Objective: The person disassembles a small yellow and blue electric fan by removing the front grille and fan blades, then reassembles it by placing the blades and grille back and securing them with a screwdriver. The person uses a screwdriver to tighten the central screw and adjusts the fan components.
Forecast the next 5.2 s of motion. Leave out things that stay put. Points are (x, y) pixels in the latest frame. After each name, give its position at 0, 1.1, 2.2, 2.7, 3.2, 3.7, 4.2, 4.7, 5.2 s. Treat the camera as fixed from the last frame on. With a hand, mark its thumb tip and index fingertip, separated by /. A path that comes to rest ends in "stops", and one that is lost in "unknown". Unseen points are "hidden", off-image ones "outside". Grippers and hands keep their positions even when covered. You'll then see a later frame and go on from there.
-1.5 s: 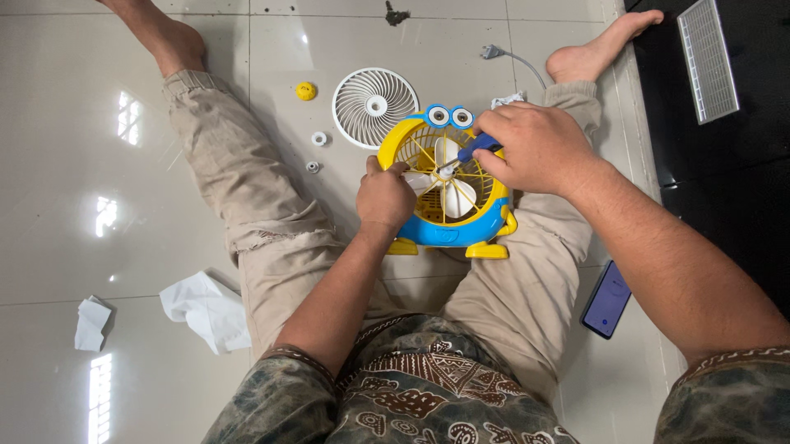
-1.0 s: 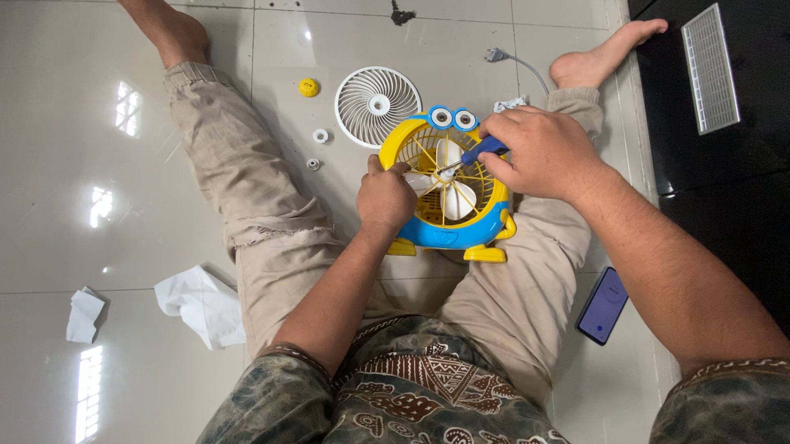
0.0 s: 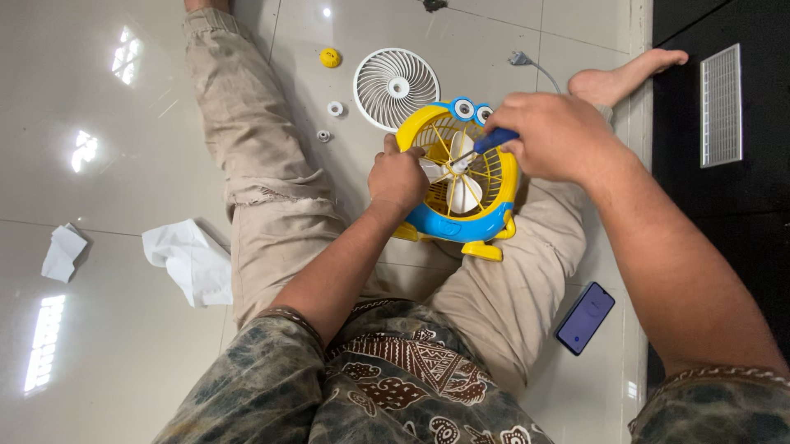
yellow and blue electric fan: (453, 176) (451, 173) (434, 173) (442, 172) (440, 166) (441, 165) (443, 165) (446, 166) (447, 175)
blue-handled screwdriver: (483, 144) (482, 142) (525, 200) (522, 186) (494, 155) (489, 151) (488, 152) (498, 147) (523, 155)
left hand: (413, 170)/(423, 153) (425, 177)/(418, 151) (440, 169)/(442, 161) (447, 172)/(444, 157) (443, 165)/(445, 155) (444, 165)/(448, 155) (443, 166)/(447, 154) (443, 164)/(445, 157) (431, 166)/(442, 143)
right hand: (502, 146)/(492, 127) (482, 146)/(501, 121) (519, 227)/(522, 215) (536, 204)/(540, 183) (513, 169)/(503, 149) (509, 165)/(492, 150) (496, 152)/(521, 144) (488, 154)/(510, 132) (533, 161)/(541, 143)

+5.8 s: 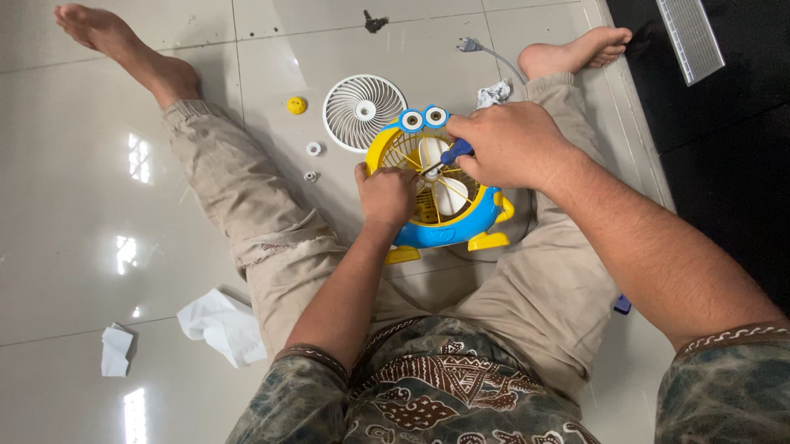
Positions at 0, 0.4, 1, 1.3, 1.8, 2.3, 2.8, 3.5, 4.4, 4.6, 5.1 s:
yellow and blue electric fan: (434, 181) (432, 182) (432, 181) (432, 183) (432, 182) (432, 183) (430, 183) (424, 193) (417, 192) stops
blue-handled screwdriver: (449, 155) (446, 154) (448, 155) (453, 153) (443, 156) (445, 159) (550, 179) (505, 177) (514, 170) (511, 173) (507, 174)
left hand: (413, 177)/(410, 183) (411, 178)/(413, 184) (412, 179)/(412, 185) (411, 179)/(412, 187) (410, 181)/(411, 188) (411, 179)/(412, 187) (435, 187)/(423, 167) (432, 188)/(427, 180) (376, 203)/(348, 180) (378, 205)/(350, 178) (445, 175)/(444, 173)
right hand: (466, 159)/(461, 136) (463, 156)/(460, 135) (466, 160)/(461, 137) (464, 156)/(468, 133) (450, 168)/(472, 146) (446, 155)/(472, 134) (518, 195)/(525, 186) (485, 194)/(489, 196) (501, 186)/(506, 195) (501, 186)/(505, 196) (494, 184)/(499, 197)

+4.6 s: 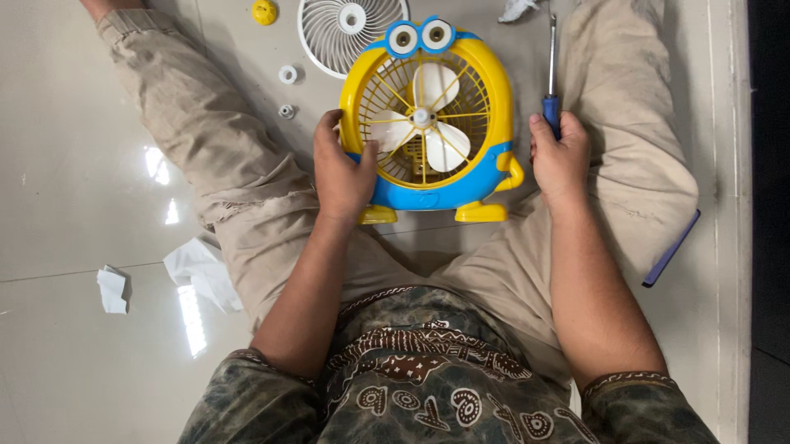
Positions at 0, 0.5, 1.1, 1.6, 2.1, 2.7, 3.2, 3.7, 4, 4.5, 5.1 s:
yellow and blue electric fan: (426, 122) (422, 121) (424, 120) (436, 119) (443, 130) (443, 130) (422, 136) (422, 130) (423, 131) (423, 123) (439, 109)
blue-handled screwdriver: (551, 97) (544, 99) (543, 95) (546, 97) (570, 97) (594, 97) (546, 120) (539, 112) (542, 111) (580, 95) (505, 134)
small crumpled dirty tissue: (518, 10) (518, 10) (518, 10) (518, 10) outside (506, 5) (432, 26) (418, 24) outside (689, 19) (689, 19)
left hand: (371, 143)/(334, 109) (456, 106)/(455, 102) (424, 91)/(412, 100) (403, 88)/(404, 22) outside (506, 3)/outside (435, 29)/(426, 20) (413, 24)/(405, 22) outside (368, 151)/(341, 128) (376, 133)/(367, 111)
right hand: (533, 116)/(537, 129) (525, 113)/(529, 130) (521, 113)/(526, 129) (524, 113)/(525, 123) (543, 109)/(544, 123) (562, 111)/(561, 122) (504, 137)/(524, 128) (498, 144)/(519, 141) (502, 144)/(518, 141) (545, 109)/(547, 116) (507, 159)/(520, 147)

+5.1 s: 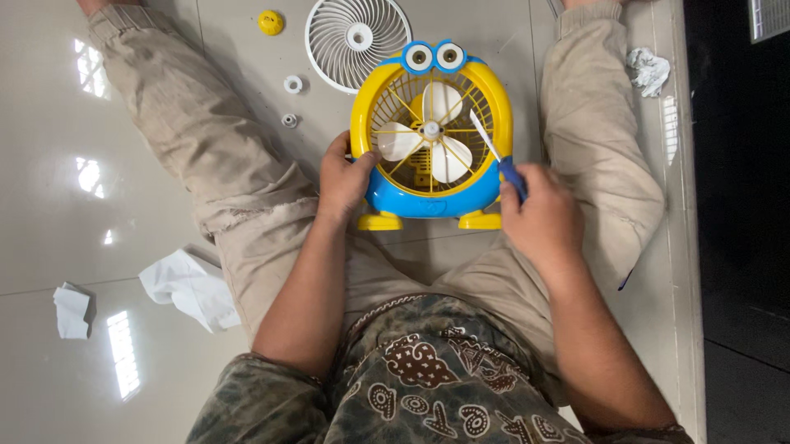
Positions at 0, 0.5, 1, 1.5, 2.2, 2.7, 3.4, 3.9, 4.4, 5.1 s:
blue-handled screwdriver: (504, 163) (495, 153) (517, 132) (499, 125) (501, 113) (487, 103) (475, 104) (472, 103) (480, 103) (464, 98)
left hand: (375, 155)/(364, 133) (392, 157)/(370, 134) (389, 158)/(371, 136) (395, 159)/(374, 134) (385, 146)/(374, 126) (383, 142)/(368, 121) (383, 142)/(369, 120) (382, 143)/(367, 122) (384, 141)/(370, 120) (389, 143)/(371, 119)
right hand: (506, 185)/(517, 175) (497, 177)/(507, 164) (518, 154)/(530, 138) (515, 139)/(508, 122) (524, 121)/(515, 100) (503, 108)/(495, 84) (486, 111)/(491, 86) (488, 109)/(493, 87) (497, 114)/(508, 78) (483, 104)/(499, 72)

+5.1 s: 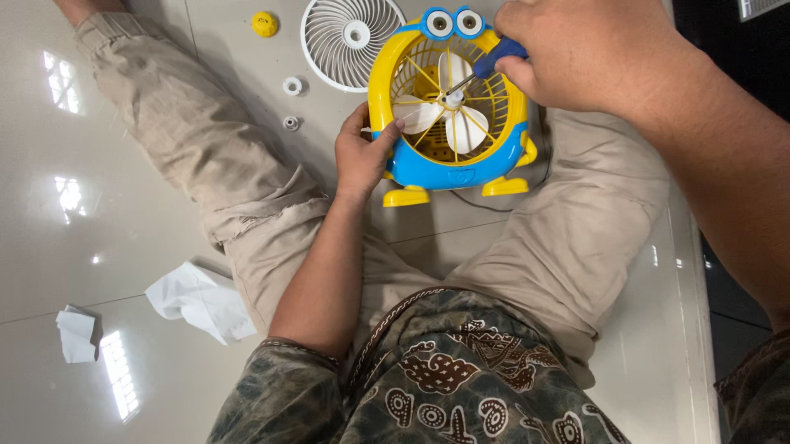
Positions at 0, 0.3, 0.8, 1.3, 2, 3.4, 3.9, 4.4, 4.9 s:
blue-handled screwdriver: (484, 67) (481, 73) (468, 83) (477, 77) (467, 80) (483, 81) (492, 85) (491, 80) (587, 91)
left hand: (399, 124)/(378, 102) (401, 124)/(380, 102) (403, 123)/(382, 100) (403, 124)/(383, 101) (400, 124)/(384, 103) (398, 123)/(380, 102) (396, 125)/(381, 103) (394, 127)/(380, 106) (381, 123)/(350, 100)
right hand: (504, 72)/(519, 37) (497, 78)/(517, 46) (468, 92)/(478, 52) (492, 81)/(500, 49) (478, 82)/(460, 60) (529, 84)/(505, 82) (514, 88)/(500, 74) (511, 90)/(500, 61) (558, 105)/(566, 108)

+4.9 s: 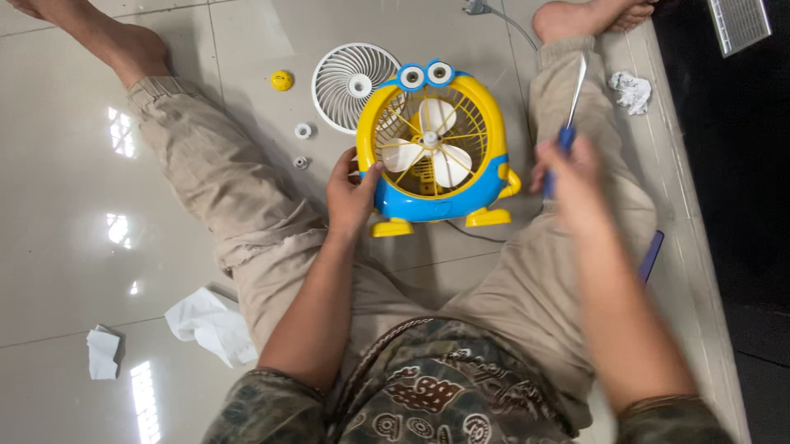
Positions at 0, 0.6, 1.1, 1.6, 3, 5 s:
blue-handled screwdriver: (568, 128) (532, 159) (533, 161) (530, 163) (489, 125) (483, 115)
left hand: (380, 165)/(354, 145) (512, 190)/(502, 143) (405, 175)/(398, 161) (415, 165)/(402, 128) (442, 146)/(442, 129) (435, 137)/(440, 128)
right hand: (542, 142)/(550, 145) (506, 177)/(517, 179) (506, 179)/(518, 177) (503, 181)/(515, 179) (518, 118)/(517, 116) (503, 107)/(494, 100)

